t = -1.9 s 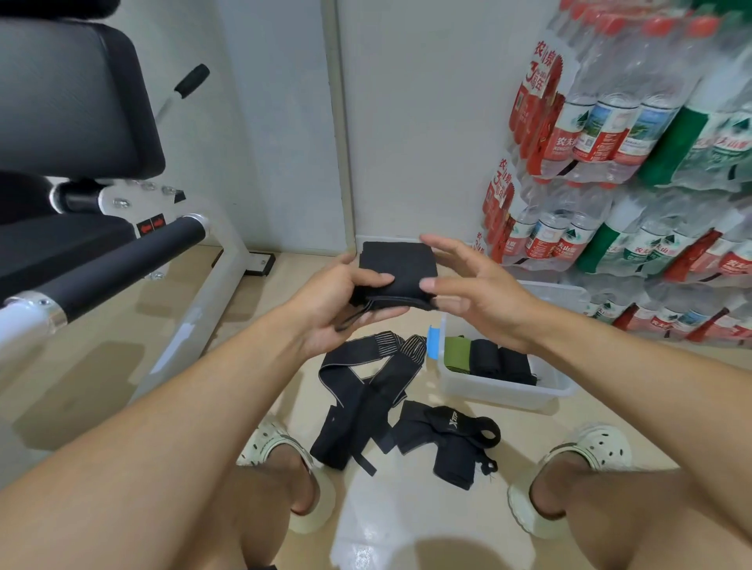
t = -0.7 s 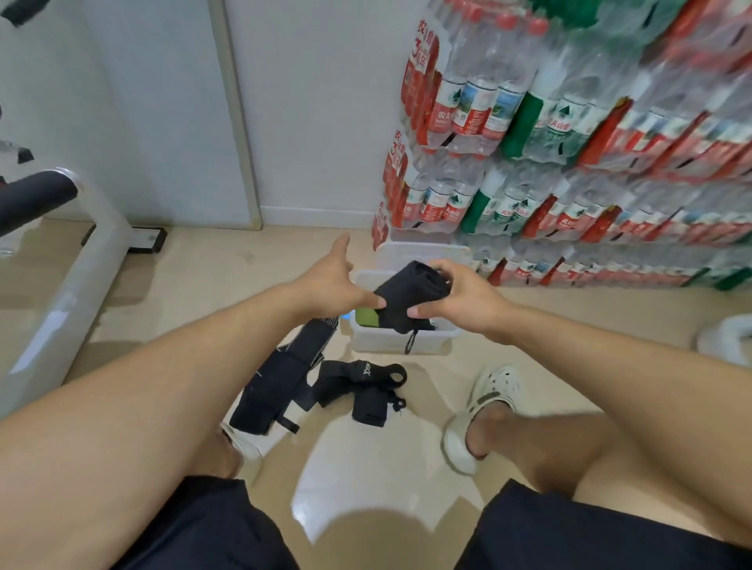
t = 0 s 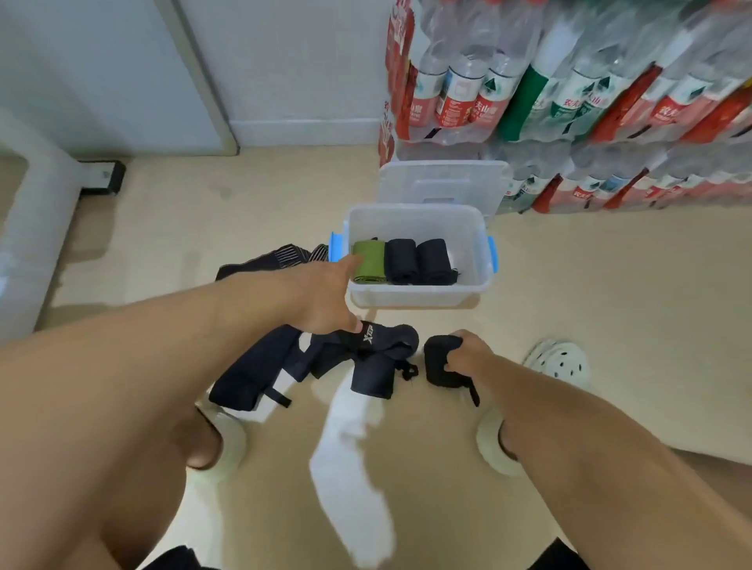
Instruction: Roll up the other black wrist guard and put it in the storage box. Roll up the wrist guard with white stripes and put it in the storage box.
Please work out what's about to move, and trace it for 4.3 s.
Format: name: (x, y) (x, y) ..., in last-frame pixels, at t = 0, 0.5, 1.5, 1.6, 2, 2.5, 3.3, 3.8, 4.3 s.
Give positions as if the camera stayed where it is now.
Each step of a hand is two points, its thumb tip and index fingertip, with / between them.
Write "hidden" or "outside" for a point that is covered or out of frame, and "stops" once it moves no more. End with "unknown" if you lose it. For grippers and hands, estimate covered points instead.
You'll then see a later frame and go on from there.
rolled black wrist guard: (444, 360) (420, 331) stops
rolled black wrist guard: (374, 375) (374, 375) (374, 375) (374, 375) (374, 375) (374, 375) (374, 375) (374, 375) (361, 365)
black XTEP wrist guard: (362, 340) (362, 340) (343, 334) (343, 334) (346, 330) (347, 330) (340, 331) (272, 327) (260, 338)
left hand: (363, 322)/(358, 251) (349, 318)/(344, 252) (315, 319)/(312, 265) (307, 317)/(303, 264) (295, 318)/(291, 271) (291, 318)/(288, 274) (296, 318)/(295, 273) (250, 320)/(257, 297) (243, 317)/(237, 312)
right hand: (446, 365)/(449, 343) (440, 340)/(437, 327) (385, 332)/(371, 328) (372, 331)/(360, 329) (375, 333)/(397, 328) (370, 331)/(401, 337) (370, 318)/(374, 319) (296, 319)/(296, 314) (381, 387)/(370, 353)

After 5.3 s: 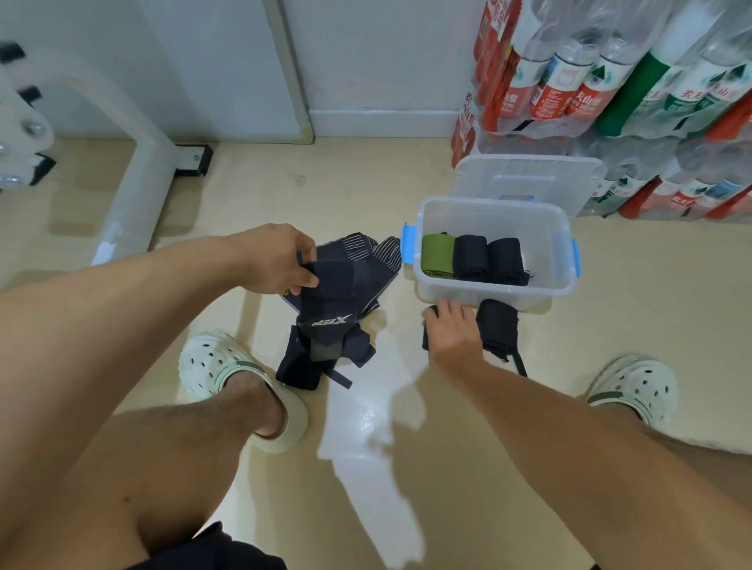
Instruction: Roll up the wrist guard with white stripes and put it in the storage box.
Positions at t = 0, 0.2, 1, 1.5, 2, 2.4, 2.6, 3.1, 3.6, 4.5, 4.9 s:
black XTEP wrist guard: (329, 303) (313, 303) (266, 320) (276, 292) (234, 294) (187, 279) (176, 264) (253, 260) (260, 229) (290, 228) (297, 211)
black XTEP wrist guard: (305, 362) (305, 362) (305, 362) (305, 362) (306, 347) (293, 303) (307, 272) (338, 234) (345, 167) (392, 259) (387, 304)
left hand: (316, 280)/(308, 279) (292, 270)/(281, 279) (208, 289)/(199, 259) (275, 274)/(262, 270) (235, 258)/(219, 251) (198, 226)/(180, 226) (178, 201)/(149, 218) (309, 168)/(268, 177) (267, 133)/(245, 151) (269, 236)/(296, 191) (235, 231)/(276, 218)
right hand: (441, 334)/(434, 321) (338, 353)/(351, 300) (289, 315)/(299, 320) (316, 245)/(316, 248) (295, 379)/(310, 385) (320, 275)/(327, 287) (324, 198)/(325, 215) (342, 181)/(324, 160) (361, 182)/(359, 171) (354, 249)/(351, 163) (346, 277)/(365, 144)

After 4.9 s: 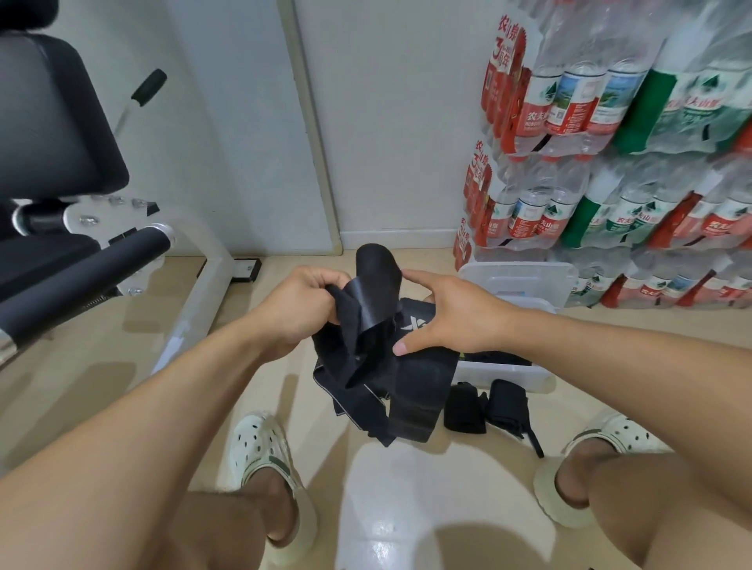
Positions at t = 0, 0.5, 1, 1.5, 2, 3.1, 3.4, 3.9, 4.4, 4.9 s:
black XTEP wrist guard: (362, 308) (377, 302) (363, 300) (333, 329) (343, 331) (382, 251) (397, 260) (418, 309) (399, 338) (409, 300)
black XTEP wrist guard: (421, 364) (421, 355) (419, 351) (411, 356) (366, 378) (368, 332) (370, 331) (318, 291) (302, 308) (325, 281)
left hand: (321, 321)/(352, 313) (359, 299)/(365, 303) (355, 290)/(335, 278) (345, 275)/(327, 267) (350, 273)/(338, 264) (400, 320)/(381, 305) (400, 315)/(383, 315) (328, 252)/(337, 265) (323, 244)/(337, 259) (368, 292)/(367, 293)
right hand: (392, 350)/(399, 266) (392, 304)/(412, 323) (405, 298)/(427, 311) (399, 319)/(416, 314) (363, 348)/(360, 326) (390, 257)/(393, 287) (406, 252)/(409, 284) (401, 279)/(408, 267) (365, 296)/(372, 287) (404, 241)/(400, 250)

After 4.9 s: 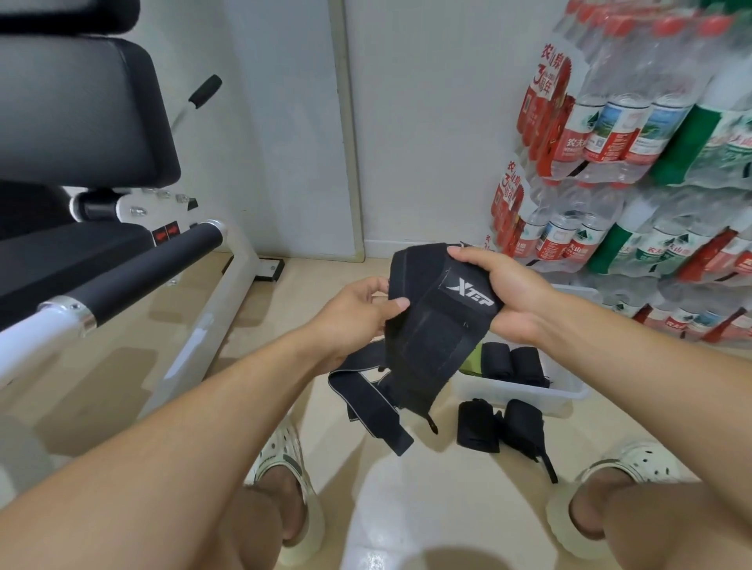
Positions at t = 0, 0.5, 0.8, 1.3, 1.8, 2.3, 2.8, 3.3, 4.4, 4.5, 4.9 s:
black XTEP wrist guard: (444, 311) (461, 351) (434, 362) (427, 361) (428, 358) (429, 355) (429, 351) (396, 381) (429, 358) stops
black XTEP wrist guard: (403, 288) (385, 324) (385, 311) (396, 290) (399, 281) (410, 274) (421, 269) (400, 304) (428, 301) stops
left hand: (404, 300)/(404, 302) (367, 265)/(369, 263) (372, 266)/(371, 264) (386, 269)/(386, 265) (399, 273)/(393, 268) (419, 279)/(397, 270) (420, 276)/(405, 261) (400, 262)/(399, 253) (436, 318)/(430, 266) (434, 305)/(432, 264) (427, 281)/(436, 268)
right hand: (445, 255)/(439, 263) (431, 289)/(434, 303) (423, 283)/(409, 293) (421, 282)/(414, 307) (426, 278)/(413, 300) (427, 272)/(437, 285) (438, 270)/(435, 275) (447, 349)/(427, 342) (445, 277)/(425, 267) (446, 274)/(431, 264) (439, 285)/(455, 250)

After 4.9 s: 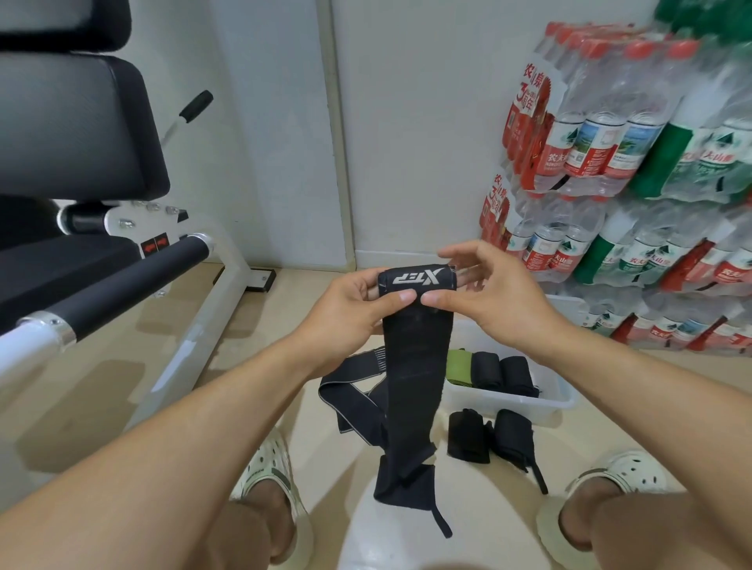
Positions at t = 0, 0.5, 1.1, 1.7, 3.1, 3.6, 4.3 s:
black XTEP wrist guard: (415, 364) (420, 375) (427, 373) (410, 375) (414, 367) stops
black XTEP wrist guard: (417, 311) (424, 322) (429, 324) (413, 324) stops
left hand: (410, 294)/(420, 280) (417, 288)/(432, 289) (422, 278)/(441, 296) (405, 288)/(419, 286) (405, 291)/(419, 284) (407, 305)/(416, 276) (405, 293)/(416, 289)
right hand: (422, 297)/(438, 262) (422, 315)/(417, 270) (426, 296)/(422, 266) (410, 302)/(405, 277) (435, 288)/(422, 264) (431, 301)/(424, 272) (429, 316)/(414, 280)

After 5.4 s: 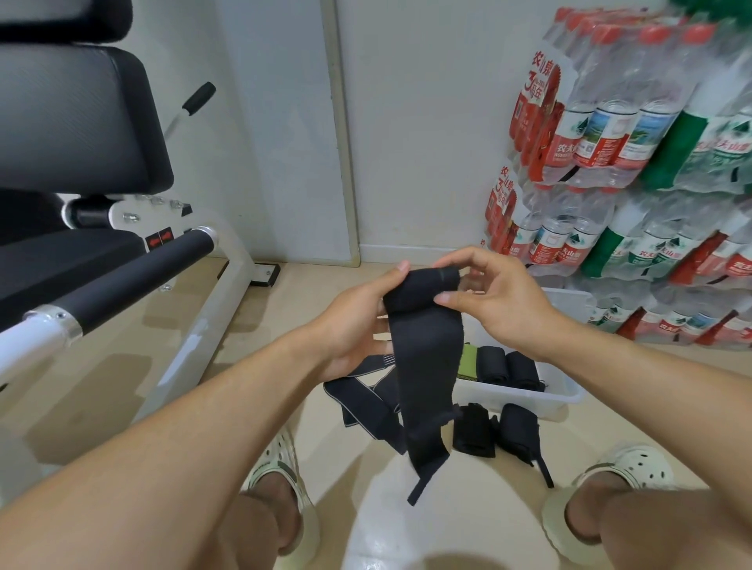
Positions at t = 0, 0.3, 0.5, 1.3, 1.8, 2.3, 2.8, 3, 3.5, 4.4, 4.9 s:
black XTEP wrist guard: (425, 347) (420, 344) (417, 335) (423, 332) (414, 328) (419, 331) (426, 329) (424, 326) (421, 327) (420, 324) (416, 318)
left hand: (411, 267)/(435, 288) (417, 285)/(422, 277) (416, 291)/(415, 266) (418, 264)/(439, 282) (411, 280)/(424, 280) (422, 299)/(416, 268) (424, 277)/(433, 282) (424, 290)/(428, 285) (421, 302)/(409, 263) (421, 279)/(412, 267) (409, 277)/(410, 269)
right hand: (435, 298)/(433, 270) (441, 304)/(435, 271) (442, 295)/(429, 261) (431, 300)/(434, 262) (436, 287)/(426, 254) (440, 290)/(427, 270) (441, 297)/(430, 264) (445, 305)/(436, 258) (434, 293)/(418, 271) (433, 301)/(429, 265) (431, 308)/(423, 264)

